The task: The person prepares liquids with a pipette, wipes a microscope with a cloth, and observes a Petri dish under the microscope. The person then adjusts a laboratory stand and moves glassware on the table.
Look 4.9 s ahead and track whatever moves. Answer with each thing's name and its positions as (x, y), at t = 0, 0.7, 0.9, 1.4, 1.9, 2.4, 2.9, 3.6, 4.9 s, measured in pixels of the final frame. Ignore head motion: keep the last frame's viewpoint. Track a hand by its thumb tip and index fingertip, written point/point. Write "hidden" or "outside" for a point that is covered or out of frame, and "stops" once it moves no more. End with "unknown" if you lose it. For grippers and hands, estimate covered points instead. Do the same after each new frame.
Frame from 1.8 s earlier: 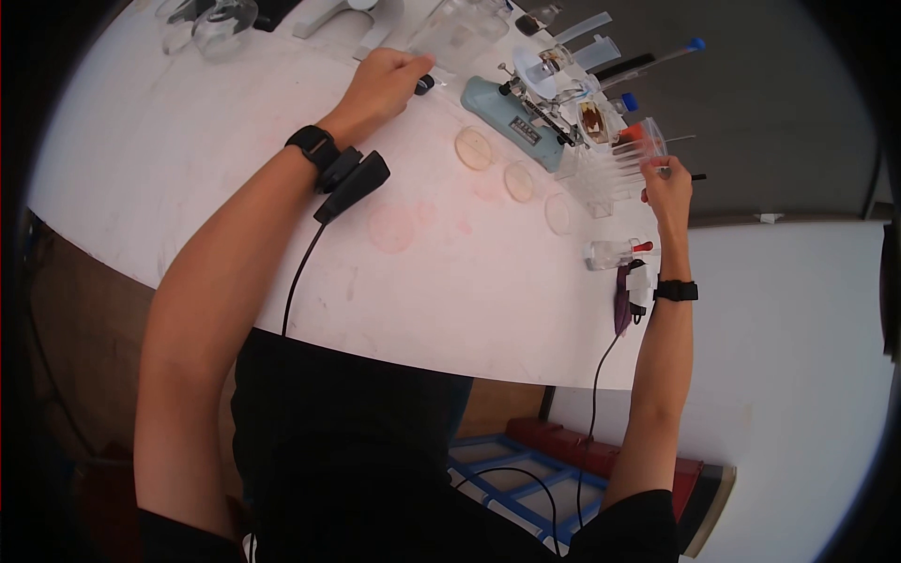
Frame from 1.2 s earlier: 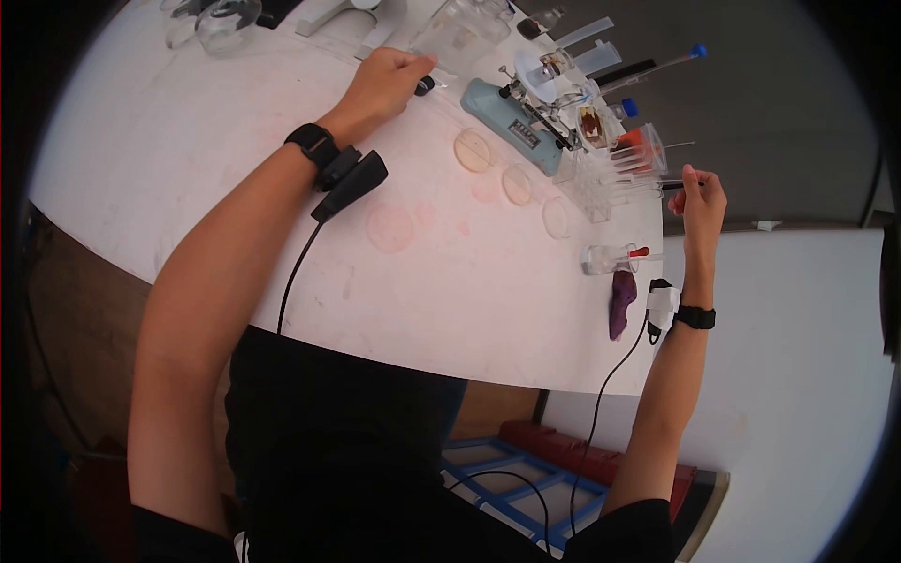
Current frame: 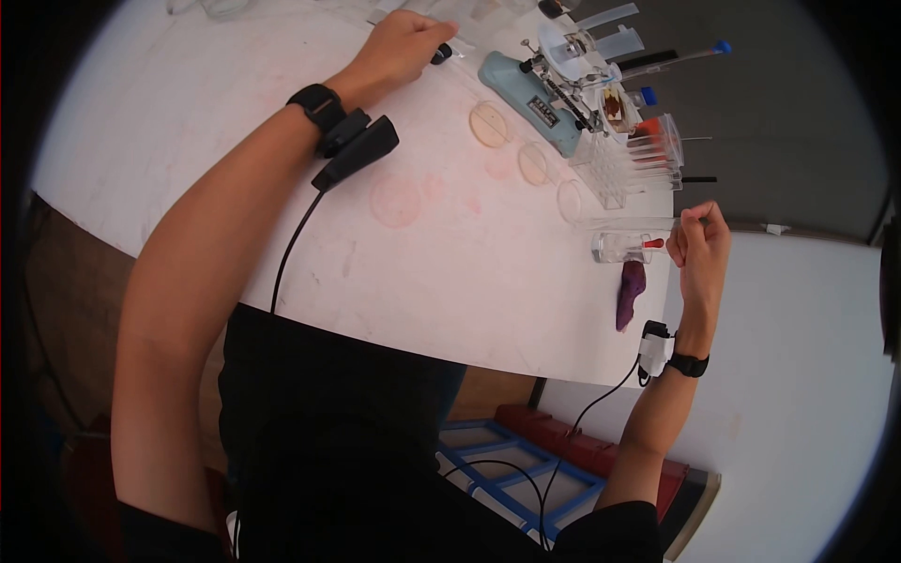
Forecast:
clear glass test tube: (633, 224) (612, 225) (593, 225) (588, 228) (629, 235) (629, 229) (636, 228) (614, 235) (640, 243)
right hand: (685, 211)/(687, 222) (666, 208)/(661, 217) (649, 206)/(635, 217) (638, 201)/(632, 221) (713, 214)/(693, 233) (707, 212)/(687, 234) (704, 210)/(682, 231) (681, 204)/(665, 229) (707, 217)/(677, 236)

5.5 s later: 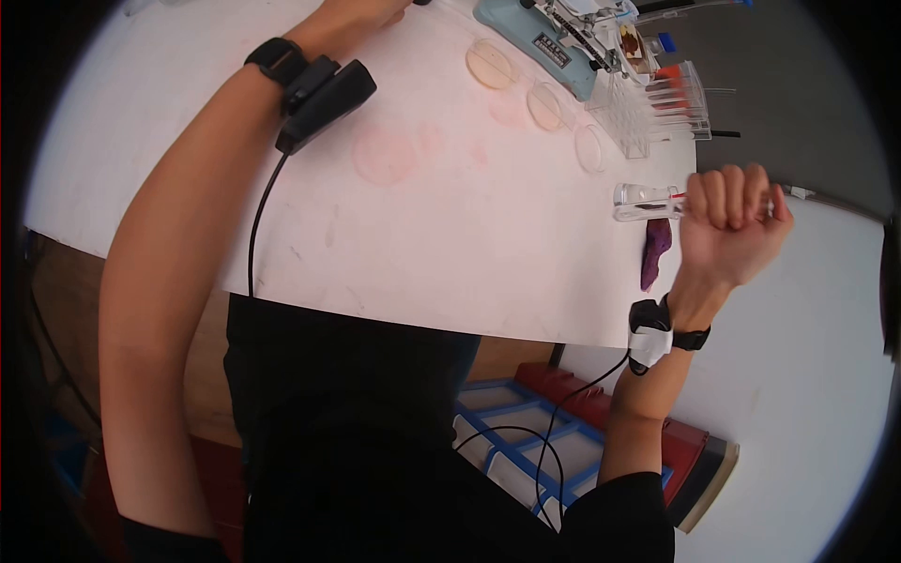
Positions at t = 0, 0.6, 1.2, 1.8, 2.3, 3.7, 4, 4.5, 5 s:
clear glass test tube: (690, 210) (722, 208) (723, 207) (709, 205) (727, 199) (711, 196) (701, 198) (694, 178) (675, 169)
right hand: (767, 180)/(743, 212) (800, 196)/(775, 223) (794, 188)/(775, 217) (816, 207)/(795, 234) (800, 188)/(780, 217) (777, 180)/(759, 209) (777, 186)/(761, 212) (781, 169)/(754, 189) (757, 151)/(716, 124)

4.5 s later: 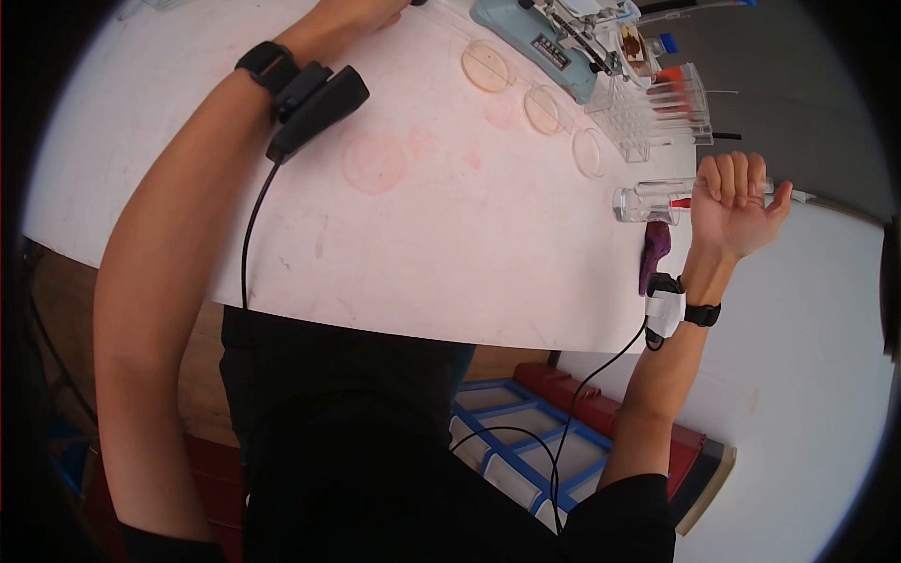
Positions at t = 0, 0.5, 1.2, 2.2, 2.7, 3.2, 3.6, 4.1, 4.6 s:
clear glass test tube: (695, 186) (676, 176) (674, 190) (668, 201) (657, 201) (638, 212) (634, 227) (625, 224) (643, 203)
right hand: (785, 179)/(757, 198) (761, 159)/(721, 131) (762, 166)/(724, 157) (754, 181)/(705, 119) (710, 167)/(680, 156) (651, 162)/(639, 167) (627, 169)/(621, 182) (615, 168)/(615, 186) (666, 146)/(653, 154)

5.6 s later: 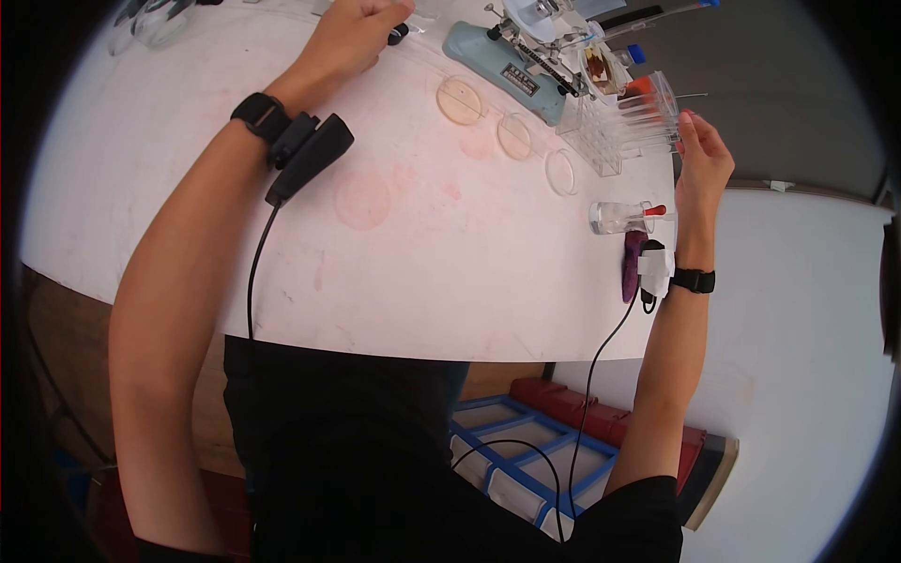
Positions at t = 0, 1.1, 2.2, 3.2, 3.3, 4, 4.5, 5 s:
clear glass test tube: (653, 137) (630, 127) hidden hidden hidden hidden hidden hidden
glass pipette with red bulb: (639, 214) (639, 214) (639, 214) (642, 217) (642, 215) (654, 207) (681, 210) (685, 213)
left hand: (406, 7)/(398, 40) (412, 7)/(380, 45) (483, 38)/(486, 86) (410, 9)/(402, 49) stops
right hand: (684, 116)/(684, 112) (659, 117)/(664, 108) (629, 125)/(628, 107) (664, 212)/(670, 203) (664, 214)/(669, 204) (679, 201)/(683, 200) (710, 207)/(710, 205) (716, 211)/(716, 210)

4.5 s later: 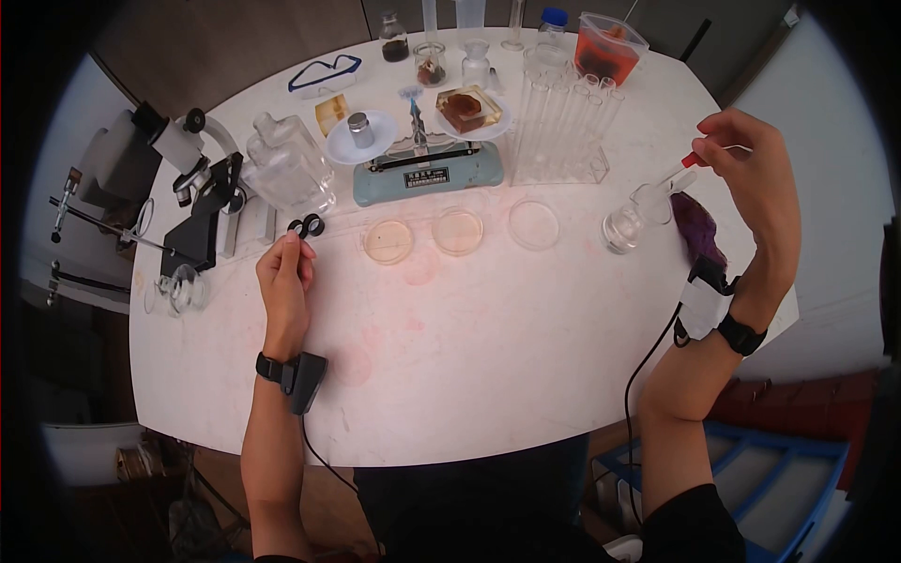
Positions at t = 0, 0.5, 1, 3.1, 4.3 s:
glass pipette with red bulb: (672, 176) (678, 176) (682, 170) (654, 92) (599, 118)
right hand: (702, 140)/(704, 136) (714, 139)/(715, 136) (715, 138)/(718, 136) (703, 89)/(704, 86) (634, 102)/(638, 98)

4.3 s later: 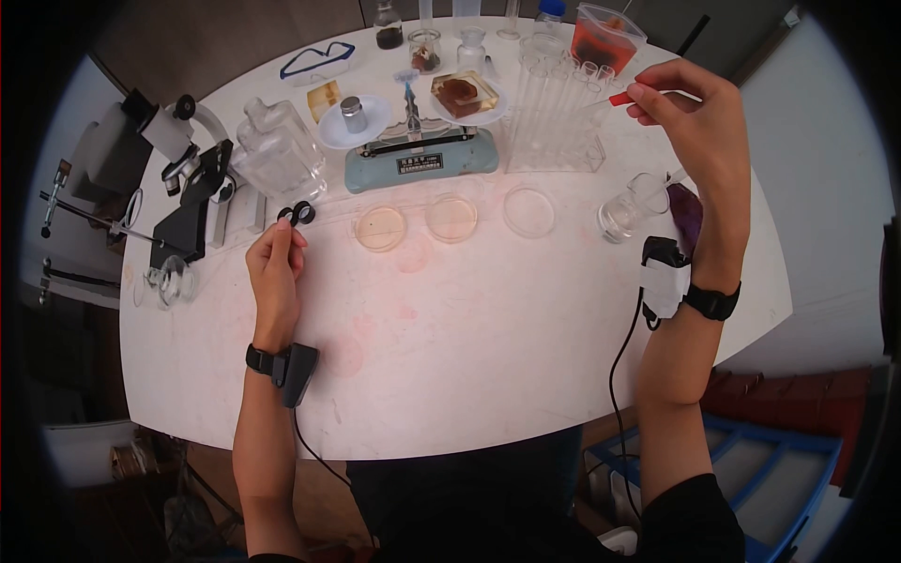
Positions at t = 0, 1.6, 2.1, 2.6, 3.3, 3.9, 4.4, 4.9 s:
glass pipette with red bulb: (598, 106) (615, 81) (609, 85) (594, 103) (614, 67) (581, 79) (561, 91) (547, 98)
right hand: (635, 89)/(639, 86) (665, 69)/(667, 63) (659, 71)/(661, 65) (632, 82)/(634, 77) (668, 60)/(678, 43) (617, 74)/(619, 47) (589, 77)/(588, 53) (576, 87)/(575, 67)

